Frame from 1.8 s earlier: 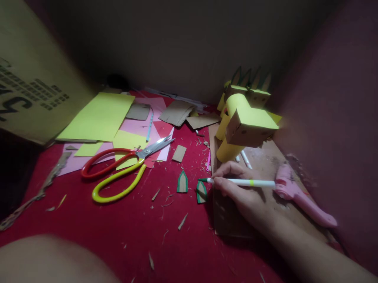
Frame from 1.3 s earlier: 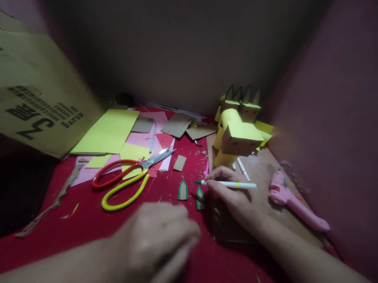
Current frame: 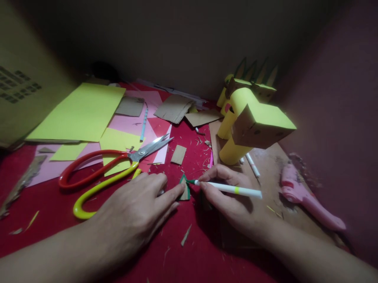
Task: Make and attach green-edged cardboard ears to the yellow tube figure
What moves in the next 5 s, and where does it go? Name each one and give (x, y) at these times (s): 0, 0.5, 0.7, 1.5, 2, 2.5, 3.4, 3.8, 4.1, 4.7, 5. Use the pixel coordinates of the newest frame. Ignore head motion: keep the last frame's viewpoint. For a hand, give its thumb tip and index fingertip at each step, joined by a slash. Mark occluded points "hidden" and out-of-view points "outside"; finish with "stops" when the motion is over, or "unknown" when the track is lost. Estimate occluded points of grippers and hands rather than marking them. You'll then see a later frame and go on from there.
white marker with green tip: (226, 188) (225, 189) (226, 190) (226, 189) (228, 191) (230, 193) (231, 195) (232, 196) (233, 198) (238, 194) (239, 195)
right hand: (197, 186)/(201, 192) (197, 185)/(200, 191) (199, 186)/(202, 193) (197, 186)/(201, 192) (200, 189)/(204, 195) (203, 192)/(207, 198) (202, 193)/(206, 200) (204, 195)/(207, 202) (206, 197)/(207, 204) (206, 197)/(211, 205) (207, 193)/(209, 200)

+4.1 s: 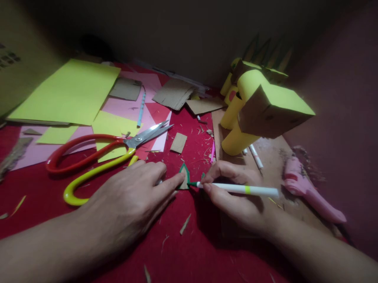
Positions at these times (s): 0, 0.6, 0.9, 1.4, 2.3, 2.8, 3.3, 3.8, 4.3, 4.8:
white marker with green tip: (235, 189) (242, 185) (242, 186) (240, 182) (226, 183) (225, 183) (225, 185) (225, 185) (227, 184) (227, 188)
left hand: (167, 189)/(181, 179) (169, 188)/(182, 180) (167, 186)/(181, 179) (157, 174)/(165, 177) (162, 194)/(185, 185) (161, 193)/(183, 186) (162, 195)/(183, 187) (160, 202)/(185, 186) (162, 205)/(184, 187) (160, 205)/(183, 189)
right hand: (207, 186)/(208, 194) (206, 187)/(211, 195) (207, 183)/(210, 190) (203, 178)/(206, 184) (196, 176)/(195, 179) (196, 177)/(193, 181) (196, 180)/(193, 184) (196, 179)/(192, 184) (196, 179)/(194, 184) (197, 180)/(191, 188)

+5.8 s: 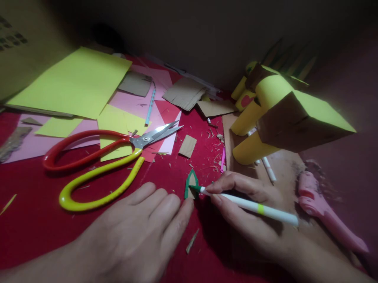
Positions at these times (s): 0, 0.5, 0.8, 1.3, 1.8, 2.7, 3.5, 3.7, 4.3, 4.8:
white marker with green tip: (246, 204) (250, 208) (253, 208) (251, 208) (244, 205) (253, 203) (255, 201) (257, 200) (234, 189) (280, 185)
white marker cap: hidden hidden hidden hidden (165, 173) hidden hidden hidden (136, 165) (191, 144)
left hand: (169, 221)/(193, 201) (172, 223)/(193, 209) (168, 225)/(195, 210) (166, 194)/(186, 187) (176, 181)/(190, 187) (170, 182)/(190, 180) (168, 186)/(185, 189) (167, 188)/(182, 196) (149, 163)/(159, 153) (222, 140)/(214, 149)
right hand: (206, 192)/(203, 200) (207, 197)/(205, 206) (209, 196)/(206, 204) (211, 199)/(210, 211) (209, 199)/(206, 208) (216, 199)/(215, 208) (215, 192)/(215, 198) (216, 190)/(215, 193) (221, 182)/(223, 182) (290, 177)/(293, 181)

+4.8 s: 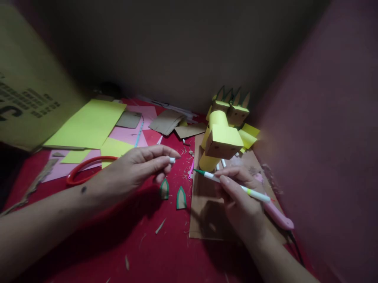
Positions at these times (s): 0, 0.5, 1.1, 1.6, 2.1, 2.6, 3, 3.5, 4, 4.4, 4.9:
white marker with green tip: (233, 186) (218, 193) (220, 191) (214, 193) (208, 198) (226, 189) (226, 194) (225, 201) (225, 196) stops
white marker cap: (171, 160) (168, 181) (171, 182) (174, 184) (174, 191) (207, 180) (205, 183) (203, 188) (204, 183) stops
left hand: (174, 158)/(175, 163) (172, 172)/(170, 185) (176, 178)/(172, 184) (178, 179)/(175, 186) (179, 188)/(171, 196) (164, 166)/(164, 163) (164, 175)/(161, 173) (165, 174)/(164, 176) unknown
right hand: (214, 176)/(215, 179) (200, 184)/(203, 187) (198, 185)/(204, 184) (195, 186)/(200, 185) (188, 191)/(191, 192) (222, 189)/(225, 192) unknown

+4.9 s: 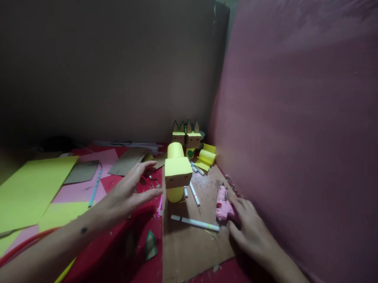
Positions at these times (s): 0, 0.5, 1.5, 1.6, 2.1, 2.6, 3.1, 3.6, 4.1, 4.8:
pink hot glue gun: (224, 206) (224, 206) (224, 206) (224, 206) (224, 206) (224, 206) (248, 189) (193, 172) (182, 172) (178, 174)
left hand: (160, 186)/(157, 164) (174, 182)/(168, 154) (174, 176)/(168, 158) (175, 178)/(168, 156) (174, 176)/(169, 159) (173, 176)/(169, 159) (174, 174)/(171, 161) (178, 173)/(174, 161) stops
right hand: (233, 212)/(223, 194) (187, 159)/(187, 161) (194, 162)/(194, 162) (192, 162)/(188, 162) (197, 163)/(199, 162) (234, 217)/(224, 193) (237, 196)/(231, 195) (191, 184)/(200, 197) (186, 186)/(198, 199) (181, 189)/(198, 200)

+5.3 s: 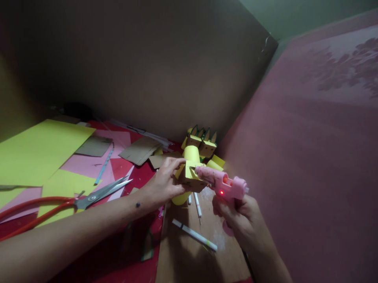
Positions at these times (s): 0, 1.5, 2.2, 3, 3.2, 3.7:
pink hot glue gun: (224, 184) (223, 185) (226, 185) (243, 190) stops
right hand: (209, 192)/(219, 215) (206, 194)/(217, 214) (209, 194)/(209, 209) (225, 197)/(224, 214) (224, 197)/(224, 213) (223, 199)/(226, 218)

